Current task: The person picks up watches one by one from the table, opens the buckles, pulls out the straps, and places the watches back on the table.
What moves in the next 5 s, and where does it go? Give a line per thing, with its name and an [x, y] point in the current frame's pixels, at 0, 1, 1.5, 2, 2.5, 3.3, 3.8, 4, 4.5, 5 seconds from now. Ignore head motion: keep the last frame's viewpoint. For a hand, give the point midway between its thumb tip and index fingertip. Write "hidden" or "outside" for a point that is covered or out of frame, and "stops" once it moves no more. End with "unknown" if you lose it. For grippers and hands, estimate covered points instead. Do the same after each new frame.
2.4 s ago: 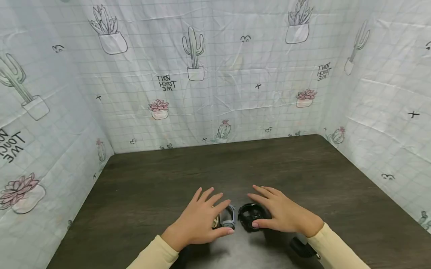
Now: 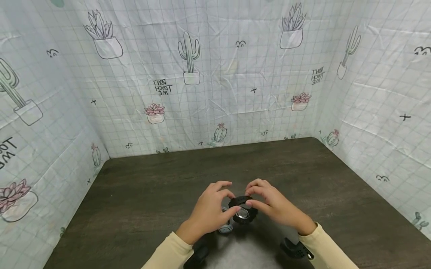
black wristwatch: [243, 210] [232, 208] [231, 207] [230, 208] [230, 208] [232, 207] [227, 205] stops
left hand: [240, 205] [235, 207] [234, 208] [233, 207] [233, 207] [233, 204] [231, 206] [230, 206] [230, 203] [230, 202]
right hand: [249, 202] [241, 208] [238, 208] [237, 208] [237, 208] [238, 205] [233, 208] [232, 207] stops

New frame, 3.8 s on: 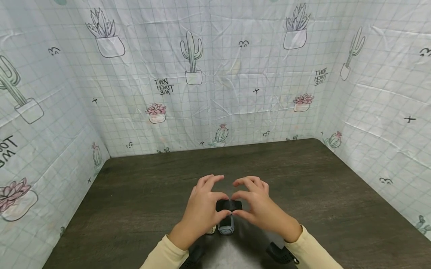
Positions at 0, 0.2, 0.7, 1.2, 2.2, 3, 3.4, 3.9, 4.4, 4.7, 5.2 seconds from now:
left hand: [233, 207] [232, 208] [232, 204] [232, 204] [230, 204] [227, 203] [227, 202] [230, 205] [240, 204] stops
right hand: [235, 210] [234, 209] [234, 206] [235, 206] [237, 204] [243, 199] [246, 195] unknown

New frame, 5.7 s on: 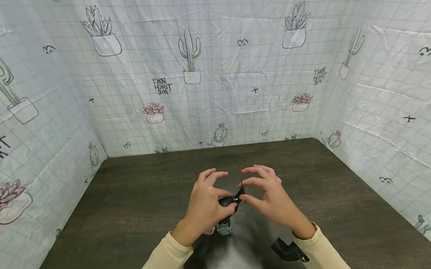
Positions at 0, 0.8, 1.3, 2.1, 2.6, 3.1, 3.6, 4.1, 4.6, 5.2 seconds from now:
right hand: [243, 195] [253, 196] [251, 190] [248, 190] [247, 194] [247, 193] [248, 196] [238, 202] stops

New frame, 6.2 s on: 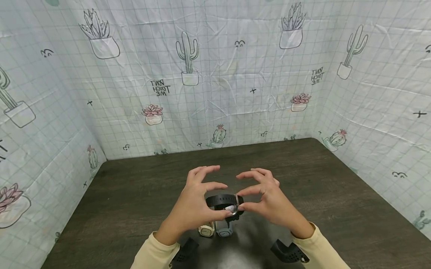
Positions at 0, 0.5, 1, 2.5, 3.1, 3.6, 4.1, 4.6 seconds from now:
black wristwatch: [228, 206] [231, 208] [229, 208] [230, 209] [230, 211] [231, 210] [232, 212] [233, 213]

